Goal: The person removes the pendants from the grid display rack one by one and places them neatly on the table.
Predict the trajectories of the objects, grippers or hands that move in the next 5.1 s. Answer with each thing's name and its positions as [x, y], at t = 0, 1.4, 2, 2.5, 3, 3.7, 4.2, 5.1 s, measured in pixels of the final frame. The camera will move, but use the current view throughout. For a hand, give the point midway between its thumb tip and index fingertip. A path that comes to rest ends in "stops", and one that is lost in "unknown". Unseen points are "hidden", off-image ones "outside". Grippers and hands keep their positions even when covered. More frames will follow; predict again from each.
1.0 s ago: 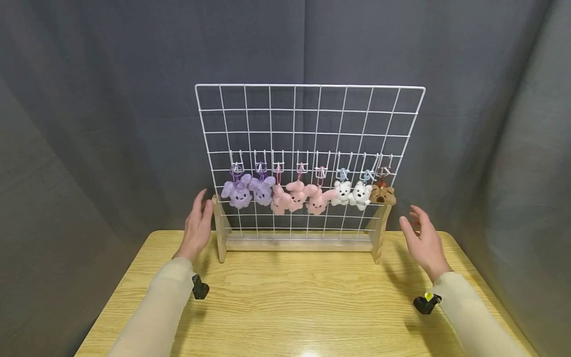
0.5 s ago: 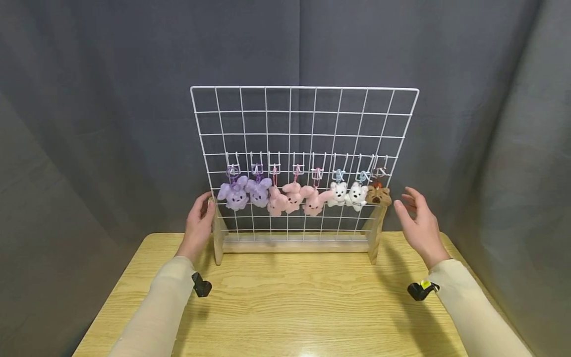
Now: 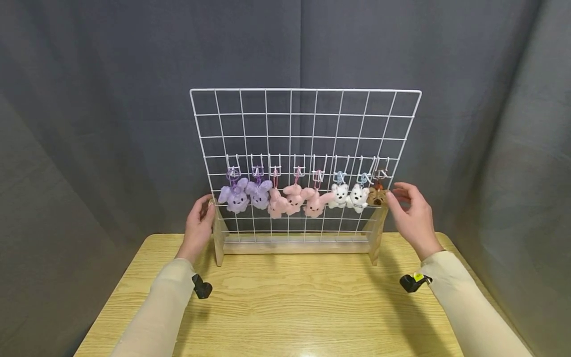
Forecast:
brown plush dog pendant: [377, 196] [376, 197] [377, 200] [377, 206] [385, 209] [374, 241] [367, 261] [362, 282]
right hand: [387, 188] [379, 181] [383, 181] [388, 180] [397, 184] [379, 212] [366, 232] [358, 252]

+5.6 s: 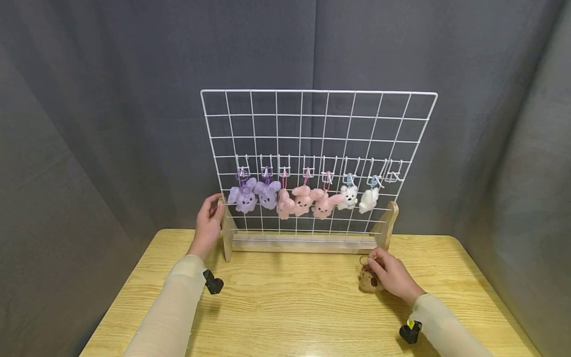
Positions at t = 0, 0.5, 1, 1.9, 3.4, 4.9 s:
right hand: [365, 256] [362, 261] [363, 259] [370, 254] [373, 226] [370, 193]

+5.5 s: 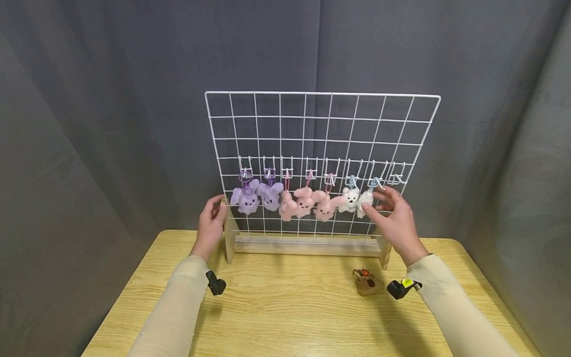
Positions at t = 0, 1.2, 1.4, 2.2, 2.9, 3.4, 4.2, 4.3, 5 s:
white plush bear pendant: [365, 203] [368, 209] [369, 209] [365, 213] [368, 211] [372, 217] [367, 235] [364, 239] [348, 259]
right hand: [367, 194] [369, 193] [370, 193] [372, 196] [376, 196] [378, 197] [368, 213] [364, 217] [345, 238]

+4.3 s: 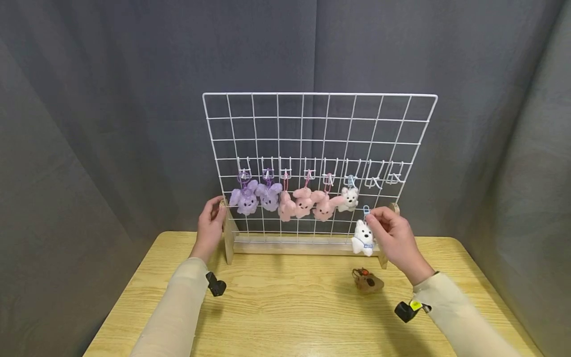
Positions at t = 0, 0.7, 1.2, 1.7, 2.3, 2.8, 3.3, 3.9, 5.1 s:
white plush bear pendant: [363, 238] [348, 259] [342, 271] [337, 279] stops
right hand: [363, 216] [344, 237] [338, 251] [333, 258] [330, 259] [331, 257] [341, 247] [347, 229] [355, 199]

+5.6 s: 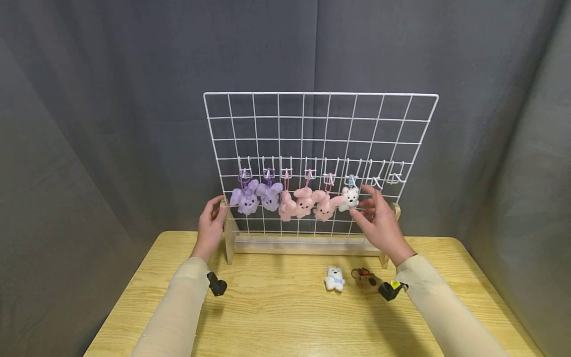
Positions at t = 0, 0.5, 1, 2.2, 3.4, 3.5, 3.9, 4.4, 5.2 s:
white plush bear pendant: [350, 198] [347, 199] [349, 199] [349, 202] [348, 212] [349, 215] [348, 216] [349, 217] [333, 230]
right hand: [353, 195] [350, 195] [349, 196] [350, 190] [347, 197] [347, 197] [349, 196] [352, 198] [337, 211]

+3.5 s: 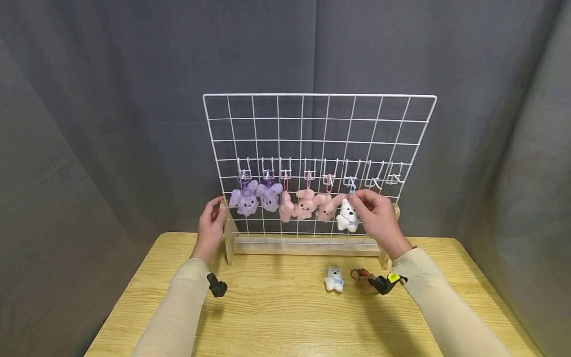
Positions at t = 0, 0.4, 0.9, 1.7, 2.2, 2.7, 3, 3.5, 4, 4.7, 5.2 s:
white plush bear pendant: [348, 215] [347, 217] [348, 218] [333, 231] [320, 243] [314, 254] [313, 261] [311, 269] [309, 278] stops
right hand: [347, 198] [349, 197] [351, 198] [336, 212] [324, 226] [318, 236] [315, 241] [312, 251] [308, 257] [307, 256] [312, 245]

